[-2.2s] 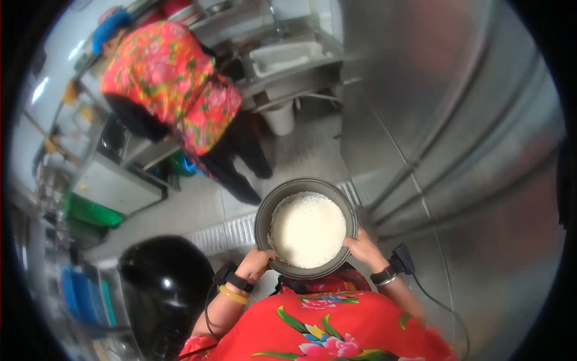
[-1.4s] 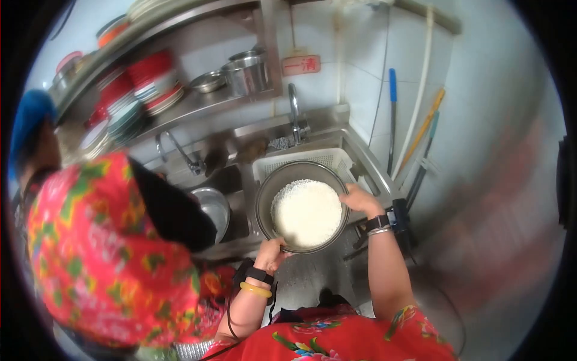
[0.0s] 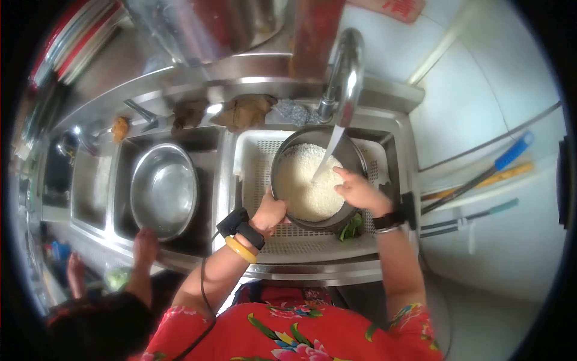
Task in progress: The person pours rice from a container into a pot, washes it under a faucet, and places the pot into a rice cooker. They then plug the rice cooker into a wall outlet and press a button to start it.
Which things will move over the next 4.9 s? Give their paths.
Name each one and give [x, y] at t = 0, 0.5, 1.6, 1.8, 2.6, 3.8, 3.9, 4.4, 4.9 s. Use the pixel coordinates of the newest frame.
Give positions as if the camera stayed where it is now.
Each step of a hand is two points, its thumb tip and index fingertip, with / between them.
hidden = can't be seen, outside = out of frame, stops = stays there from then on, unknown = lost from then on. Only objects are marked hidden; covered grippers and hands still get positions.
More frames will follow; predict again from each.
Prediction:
dark gray rice cooker inner pot: [318, 179] [327, 192] [340, 197] [339, 196] [330, 195] [334, 198] [337, 201] [342, 203] [335, 203]
left hand: [290, 202]/[287, 190] [296, 213]/[296, 205] [306, 218]/[310, 206] [307, 217]/[311, 219] [303, 219]/[308, 211] [300, 220]/[304, 213] [300, 222]/[303, 216] [306, 223]/[309, 216] [301, 222]/[305, 214]
right hand: [341, 184]/[340, 167] [325, 216]/[311, 204] [309, 206]/[307, 200] [341, 190]/[332, 179] [334, 182]/[330, 183] [333, 215]/[329, 213] [327, 182]/[330, 179] [321, 181]/[320, 180] [336, 210]/[337, 196]

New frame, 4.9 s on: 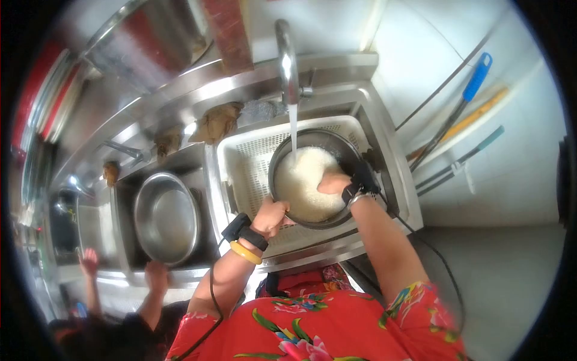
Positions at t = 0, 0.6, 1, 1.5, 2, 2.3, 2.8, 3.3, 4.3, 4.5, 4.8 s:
dark gray rice cooker inner pot: [316, 179] [309, 178] [312, 179] [322, 181] [314, 178] [309, 174] [300, 170] [289, 168] [277, 183] [272, 187] [263, 194]
left hand: [290, 204]/[292, 197] [287, 207]/[290, 202] [288, 207]/[286, 196] [297, 210]/[298, 196] [293, 207]/[294, 197] [287, 202]/[292, 203] [279, 199]/[280, 190] [270, 204]/[271, 194] [249, 211]/[250, 205] [236, 209]/[233, 187] [226, 215]/[214, 176]
right hand: [325, 187]/[323, 175] [300, 169]/[300, 178] [291, 173]/[294, 167] [308, 187]/[298, 175] [311, 164]/[307, 155] [307, 157]/[312, 158] [301, 162]/[299, 160] [314, 76]/[313, 76] [309, 209]/[306, 199] [305, 217]/[302, 206] [297, 226]/[294, 216]

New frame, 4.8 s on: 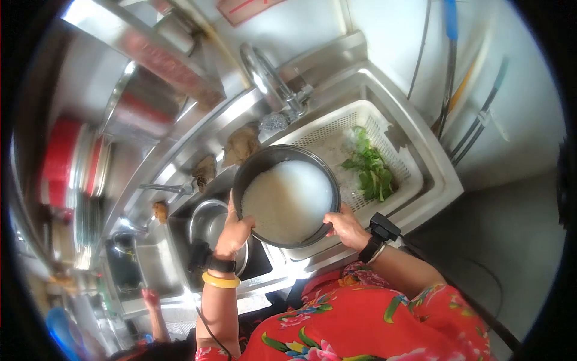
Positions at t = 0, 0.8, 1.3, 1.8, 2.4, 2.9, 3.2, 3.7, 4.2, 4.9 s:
dark gray rice cooker inner pot: [286, 196] [278, 212] [280, 212] [278, 211] [277, 211] [277, 215] [277, 215] [279, 215] [278, 216] [305, 189]
left hand: [253, 221]/[239, 191] [246, 235]/[231, 201] [248, 232]/[235, 198] [248, 228]/[233, 197] [245, 223]/[229, 196] [246, 221]/[230, 195] [249, 218]/[229, 193] [254, 214]/[231, 191] [253, 213]/[229, 191] [293, 232]/[296, 234]
right hand: [325, 219]/[322, 210] [319, 234]/[315, 227] [320, 232]/[316, 225] [319, 230]/[315, 229] [318, 230]/[314, 230] [317, 233]/[314, 233] [317, 232]/[314, 232] [318, 234]/[313, 234] [317, 236]/[312, 235] [350, 186]/[344, 172]

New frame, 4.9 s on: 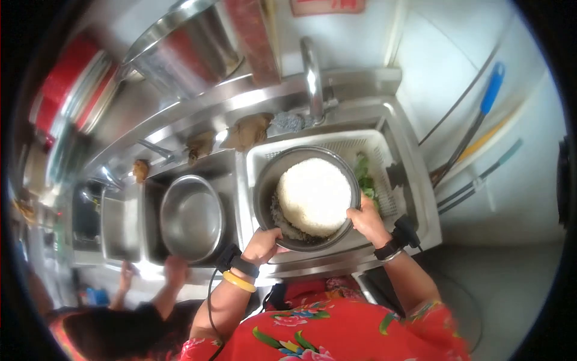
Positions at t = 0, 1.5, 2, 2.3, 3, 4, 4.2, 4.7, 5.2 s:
dark gray rice cooker inner pot: [307, 199] [298, 196] [303, 196] [310, 193] [298, 181] [317, 177] [316, 185] [314, 188] [310, 184]
left hand: [282, 237]/[284, 240] [278, 227]/[280, 226] [285, 226]/[289, 222] [282, 225]/[284, 221] [273, 229]/[275, 220] [288, 210]/[287, 209] [288, 219]/[286, 215] [285, 221]/[285, 219] [282, 215]/[283, 216]
right hand: [350, 209]/[348, 194] [339, 179]/[342, 186] [348, 179]/[353, 186] [353, 181]/[356, 190] [343, 168]/[347, 177] [362, 171]/[367, 178] [361, 178]/[365, 184] [359, 178]/[362, 183] [356, 176]/[359, 181]

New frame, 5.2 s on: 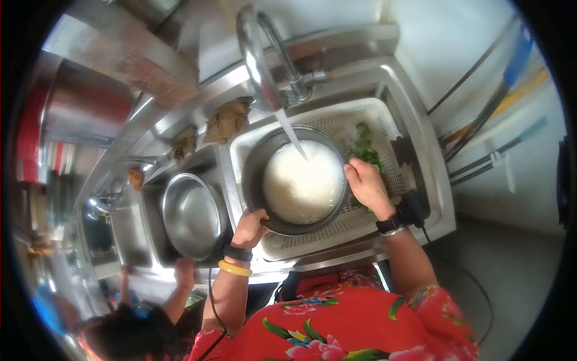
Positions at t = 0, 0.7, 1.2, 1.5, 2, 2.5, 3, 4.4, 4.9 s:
dark gray rice cooker inner pot: [296, 180] [297, 166] [314, 146] [327, 174] [294, 160] [337, 187] [284, 183] [299, 163] [303, 168]
left hand: [269, 217]/[271, 217] [280, 212]/[278, 205] [282, 183]/[285, 183] [293, 203]/[294, 206] [265, 201]/[267, 204] [301, 217]/[304, 216] [254, 222]/[255, 222] [272, 211]/[275, 210] [278, 217]/[281, 215]
right hand: [349, 167]/[354, 171] [350, 144]/[355, 149] [371, 136]/[376, 143] [382, 169]/[386, 177] [351, 150]/[356, 157] [389, 182]/[393, 190] [337, 174]/[342, 178] [355, 145]/[361, 152] [357, 145]/[364, 153]

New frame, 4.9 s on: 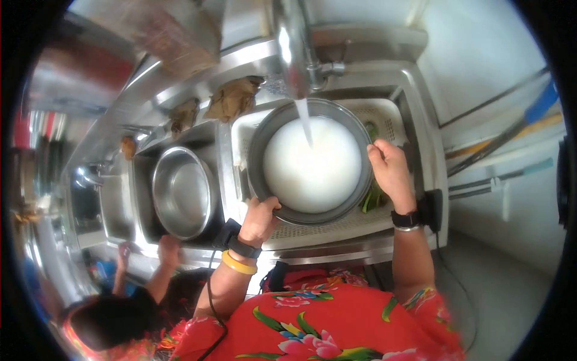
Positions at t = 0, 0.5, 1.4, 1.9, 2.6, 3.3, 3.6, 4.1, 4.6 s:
dark gray rice cooker inner pot: [310, 162] [306, 159] [299, 156] [300, 155] [296, 164] [299, 182] [291, 229] [293, 345] outside
chrome faucet lever handle: [342, 60] [342, 60] [349, 54] [355, 56] [342, 59] [335, 73] [329, 85] hidden hidden
left hand: [276, 208]/[280, 207] [274, 199]/[278, 194] [271, 196]/[273, 192] [270, 194]/[273, 189] [269, 196]/[270, 185] [268, 219]/[271, 209] [246, 253]/[250, 247] [244, 340]/[252, 336] outside
right hand: [370, 148]/[376, 157] [365, 142]/[371, 152] [345, 49]/[346, 52] [342, 51]/[342, 55] [348, 53]/[346, 47] [352, 154]/[354, 154] [339, 255]/[337, 242] outside/[330, 355] outside

